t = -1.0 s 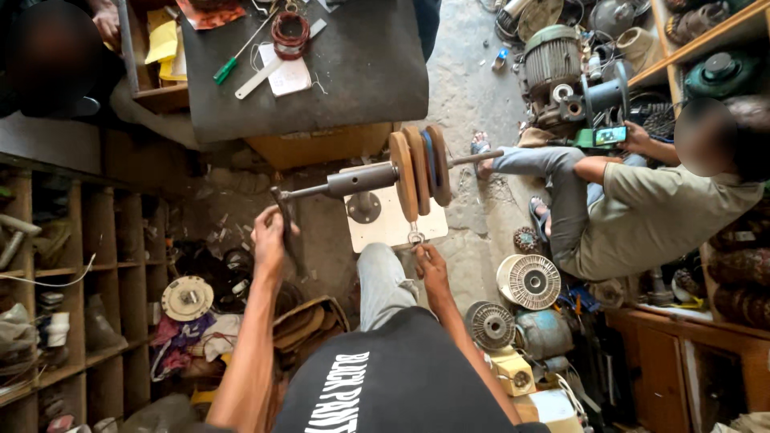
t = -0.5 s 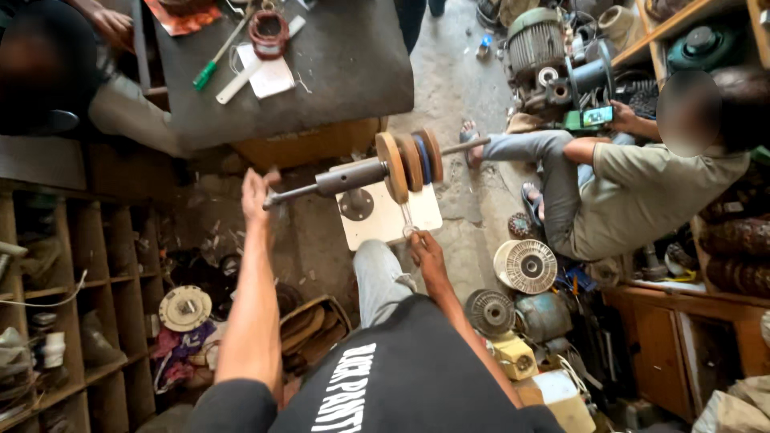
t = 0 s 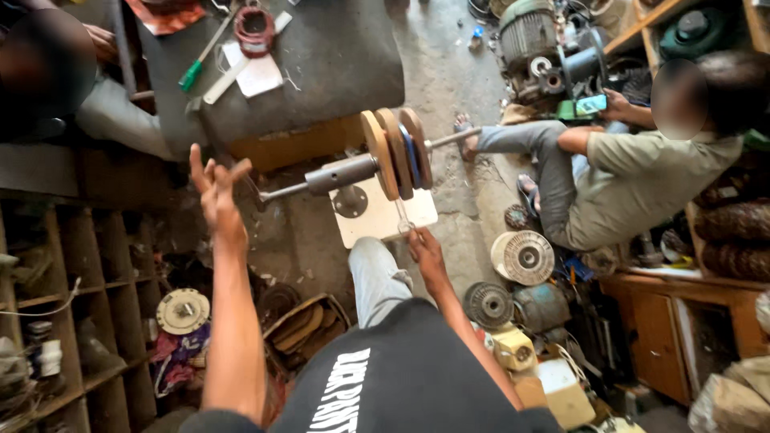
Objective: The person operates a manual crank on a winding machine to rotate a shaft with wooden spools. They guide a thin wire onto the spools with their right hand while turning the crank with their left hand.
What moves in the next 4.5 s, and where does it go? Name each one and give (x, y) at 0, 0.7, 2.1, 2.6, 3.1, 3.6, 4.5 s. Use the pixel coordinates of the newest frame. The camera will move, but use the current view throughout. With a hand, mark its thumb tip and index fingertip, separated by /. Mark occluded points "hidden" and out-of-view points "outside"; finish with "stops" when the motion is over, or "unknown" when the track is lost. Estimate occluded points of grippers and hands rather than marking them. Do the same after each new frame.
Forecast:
left hand: (220, 173)/(198, 151) (208, 176)/(195, 151) (204, 187)/(183, 161) (259, 224)/(262, 209) (247, 169)/(250, 165) (218, 177)/(207, 157) (252, 180)/(253, 177)

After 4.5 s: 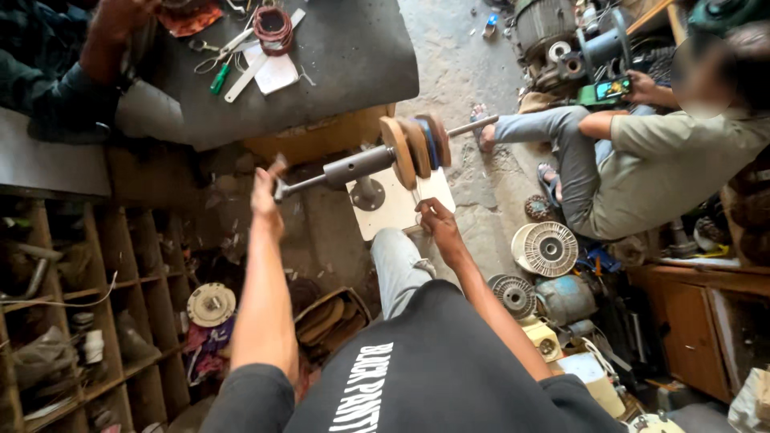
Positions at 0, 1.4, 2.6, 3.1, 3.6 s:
crank shaft with wooden spools: (407, 148) (410, 133) (411, 135) (413, 139) (404, 127)
left hand: (265, 168)/(267, 166) (237, 161)/(214, 145) (283, 208)/(285, 196) (248, 148)/(232, 133) (246, 198)/(239, 166)

